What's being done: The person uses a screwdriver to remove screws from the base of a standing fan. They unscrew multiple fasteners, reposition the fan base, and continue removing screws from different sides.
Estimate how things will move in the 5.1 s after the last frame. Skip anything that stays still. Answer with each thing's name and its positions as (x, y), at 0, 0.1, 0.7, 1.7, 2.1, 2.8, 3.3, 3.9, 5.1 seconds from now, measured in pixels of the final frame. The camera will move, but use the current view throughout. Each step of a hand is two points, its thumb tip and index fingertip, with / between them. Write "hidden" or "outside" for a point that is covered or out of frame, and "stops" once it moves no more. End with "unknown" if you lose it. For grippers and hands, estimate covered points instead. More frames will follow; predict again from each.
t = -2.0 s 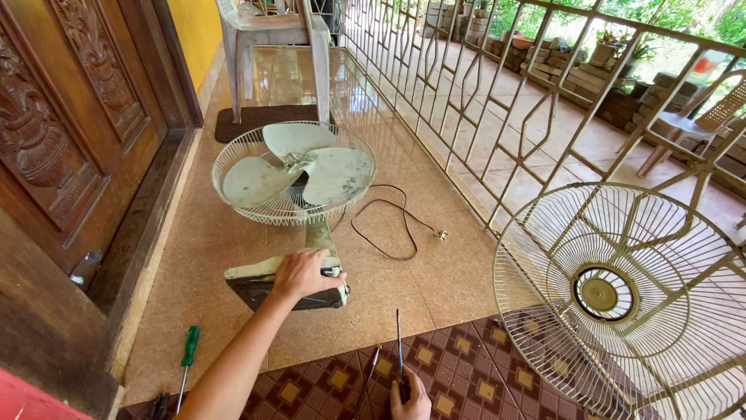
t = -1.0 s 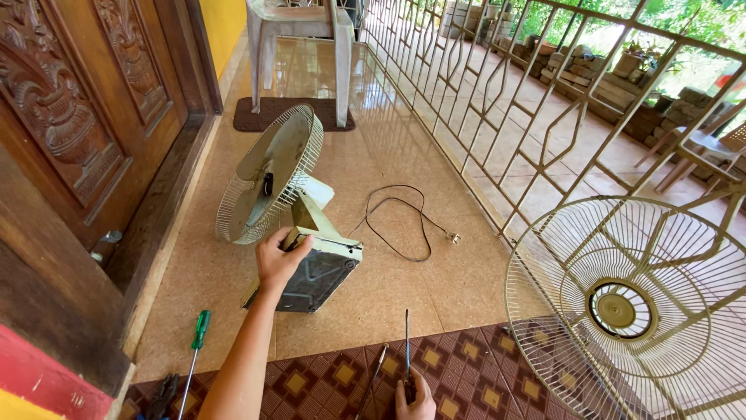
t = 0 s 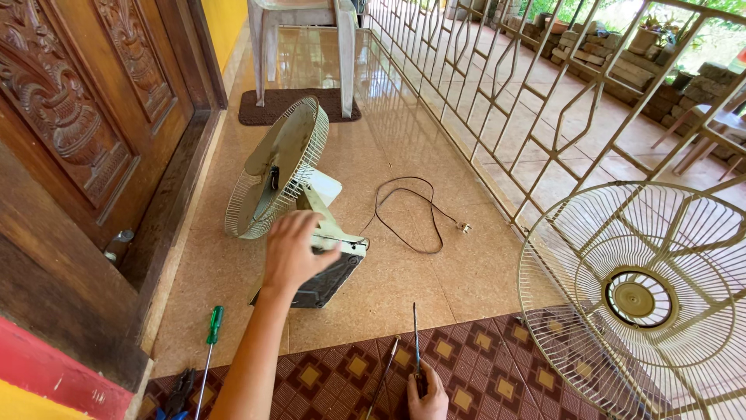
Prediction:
cream electric fan: (300, 203) (300, 203) (300, 199) (295, 201) (294, 202) (284, 196) (277, 198) (300, 202) (301, 205)
screwdriver with blue shaft and dark handle: (417, 350) (417, 350) (415, 347) (414, 348) (414, 350) (403, 351) (394, 352) stops
left hand: (338, 245)/(323, 216) (360, 269)/(352, 220) (353, 266)/(350, 231) (339, 259)/(344, 232) (331, 266)/(340, 234) (287, 269)/(259, 233) (278, 279)/(258, 270) (294, 277)/(283, 271) (338, 286)/(339, 236)
right hand: (413, 376)/(422, 361) (413, 376)/(422, 361) (411, 375)/(421, 360) (410, 375)/(419, 361) (411, 375)/(421, 361) (367, 322)/(382, 310) (335, 265)/(329, 260) (356, 262)/(359, 249) (360, 276)/(369, 258)

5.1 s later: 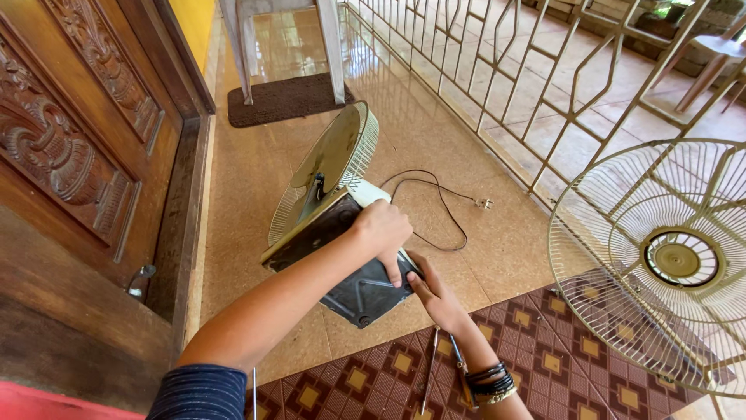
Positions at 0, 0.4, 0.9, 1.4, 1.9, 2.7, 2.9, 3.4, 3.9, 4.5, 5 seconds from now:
cream electric fan: (342, 213) (343, 216) (337, 222) (339, 224) (333, 225) (330, 218) (325, 224) (315, 223) (313, 229) (313, 237) (311, 240)
screwdriver with blue shaft and dark handle: (458, 355) (458, 355) (458, 355) (458, 355) (458, 355) (458, 355) (458, 355) (434, 327) (443, 340) (294, 389) (298, 384)
left hand: (390, 289)/(380, 237) (389, 313)/(410, 273) (418, 340)/(423, 315) (447, 378)/(432, 376) (324, 346)/(307, 320) (325, 324)/(311, 297) (315, 324)/(307, 300) (307, 328)/(310, 327) (305, 325)/(313, 310) (301, 324)/(314, 320) (308, 322)/(310, 320)
right hand: (411, 275)/(413, 254) (429, 280)/(426, 253) (360, 320)/(359, 280) (349, 332)/(359, 299) (391, 285)/(392, 276) (402, 294)/(404, 275) (400, 297)/(406, 275) (445, 340)/(458, 324) (448, 355)/(459, 354) (315, 412)/(316, 407) (316, 403)/(312, 403)

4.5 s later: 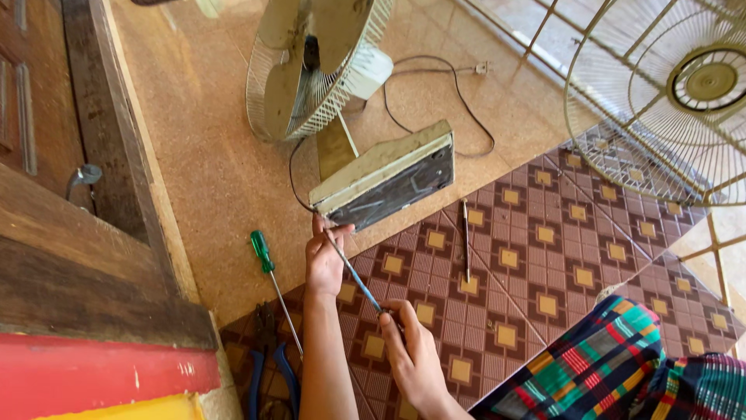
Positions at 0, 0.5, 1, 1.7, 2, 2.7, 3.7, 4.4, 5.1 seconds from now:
screwdriver with blue shaft and dark handle: (366, 292) (369, 284) (367, 287) (371, 291) (382, 284) (381, 289) (379, 276) (376, 281) (376, 290)
left hand: (329, 232)/(344, 225) (336, 229)/(341, 225) (339, 230)/(345, 228) (351, 234)/(362, 236) (354, 234)/(361, 239) (359, 236)/(371, 245) (358, 232)/(369, 238) (355, 233)/(370, 245) (357, 233)/(368, 246)
right hand: (386, 315)/(381, 312) (384, 306)/(375, 309) (380, 310)/(376, 312) (389, 304)/(380, 313) (383, 300)/(394, 313) (393, 297)/(390, 305) (386, 297)/(384, 291) (379, 301)/(379, 303) (388, 299)/(374, 305)

